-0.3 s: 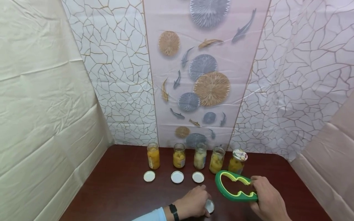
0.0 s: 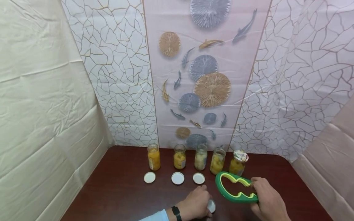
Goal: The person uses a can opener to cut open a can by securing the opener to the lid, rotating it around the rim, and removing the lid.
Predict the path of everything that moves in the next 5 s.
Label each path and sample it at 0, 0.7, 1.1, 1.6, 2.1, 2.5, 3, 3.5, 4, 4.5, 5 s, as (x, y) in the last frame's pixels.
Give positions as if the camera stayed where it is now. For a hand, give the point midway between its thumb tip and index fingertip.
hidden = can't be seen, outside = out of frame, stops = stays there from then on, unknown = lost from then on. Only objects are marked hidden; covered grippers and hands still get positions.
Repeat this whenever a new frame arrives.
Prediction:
green and yellow jar opener: (237, 188) (238, 194) (241, 194) (238, 193) (238, 192) (241, 185) (247, 179) (252, 178) (256, 171) (254, 168) (253, 169)
gold lid with white inside: (211, 206) hidden hidden hidden hidden (217, 179) stops
left hand: (216, 209) (222, 191) (219, 183) (221, 180) (221, 180) (221, 186) (206, 198) (213, 195) (236, 170) (243, 162) (247, 171)
right hand: (258, 193) (256, 199) (258, 200) (257, 200) (259, 198) (261, 193) (266, 189) (270, 189) (275, 183) (275, 179) (274, 178)

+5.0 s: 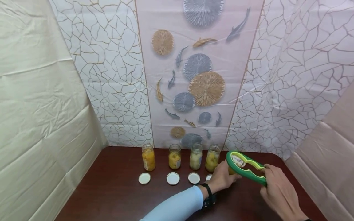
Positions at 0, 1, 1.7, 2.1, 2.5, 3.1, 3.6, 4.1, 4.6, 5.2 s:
green and yellow jar opener: (247, 168) (230, 170) (230, 172) (230, 177) (231, 181) (229, 181) (243, 175) (248, 178) (249, 182) (251, 186)
wide glass jar of yellow fruit: (234, 170) (228, 184) (227, 186) (226, 196) (226, 198) (225, 199) (223, 196) (225, 193) (228, 176) (230, 169)
white lid with printed top: (238, 161) (238, 171) (238, 174) (237, 179) (238, 182) (236, 182) (250, 177) (255, 180) (256, 185) (257, 188)
left hand: (241, 169) (238, 177) (236, 180) (234, 185) (233, 186) (233, 187) (227, 188) (229, 186) (236, 174) (235, 169)
right hand: (267, 177) (254, 176) (254, 180) (252, 182) (252, 185) (250, 185) (263, 182) (269, 186) (272, 192) (273, 195)

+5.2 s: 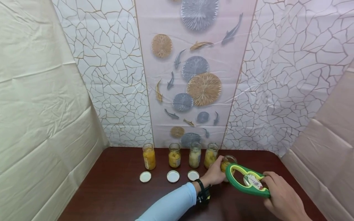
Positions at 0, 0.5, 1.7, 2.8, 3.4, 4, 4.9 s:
green and yellow jar opener: (248, 180) (245, 182) (242, 184) (234, 184) (222, 183) stops
white lid with printed top: (253, 182) (250, 184) (247, 186) (240, 184) (228, 184) stops
left hand: (233, 165) (234, 162) (232, 158) (213, 183) (231, 179) stops
right hand: (268, 188) (263, 190) (260, 192) (253, 190) (241, 187) stops

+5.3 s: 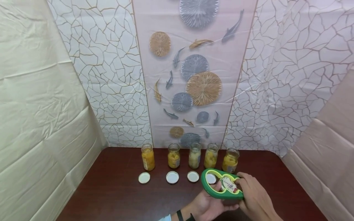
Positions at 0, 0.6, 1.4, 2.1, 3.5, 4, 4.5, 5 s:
green and yellow jar opener: (222, 184) (239, 171) (249, 173) (252, 174) (254, 175) stops
white lid with printed top: (230, 185) (220, 185) (210, 190) (224, 197) (230, 190) (233, 186) stops
left hand: (232, 179) (225, 181) (215, 189) (228, 199) (233, 192) (237, 186) (235, 188) (216, 197)
right hand: (241, 187) (257, 179) (266, 183) (270, 185) stops

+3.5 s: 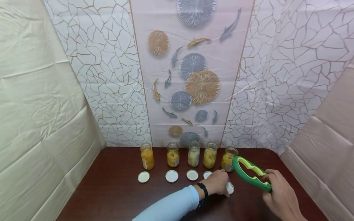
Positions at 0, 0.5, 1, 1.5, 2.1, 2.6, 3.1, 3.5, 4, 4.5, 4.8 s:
green and yellow jar opener: (252, 173) (252, 173) (254, 174) (254, 172) (257, 170) (261, 168) (254, 166) (252, 160) stops
left hand: (232, 190) (236, 184) (234, 186) (215, 195) (195, 186) (190, 188) (185, 188) (184, 190) (182, 190) stops
right hand: (269, 184) (268, 183) (269, 184) (269, 183) (272, 184) (268, 179) (263, 175) (259, 170) (258, 167) stops

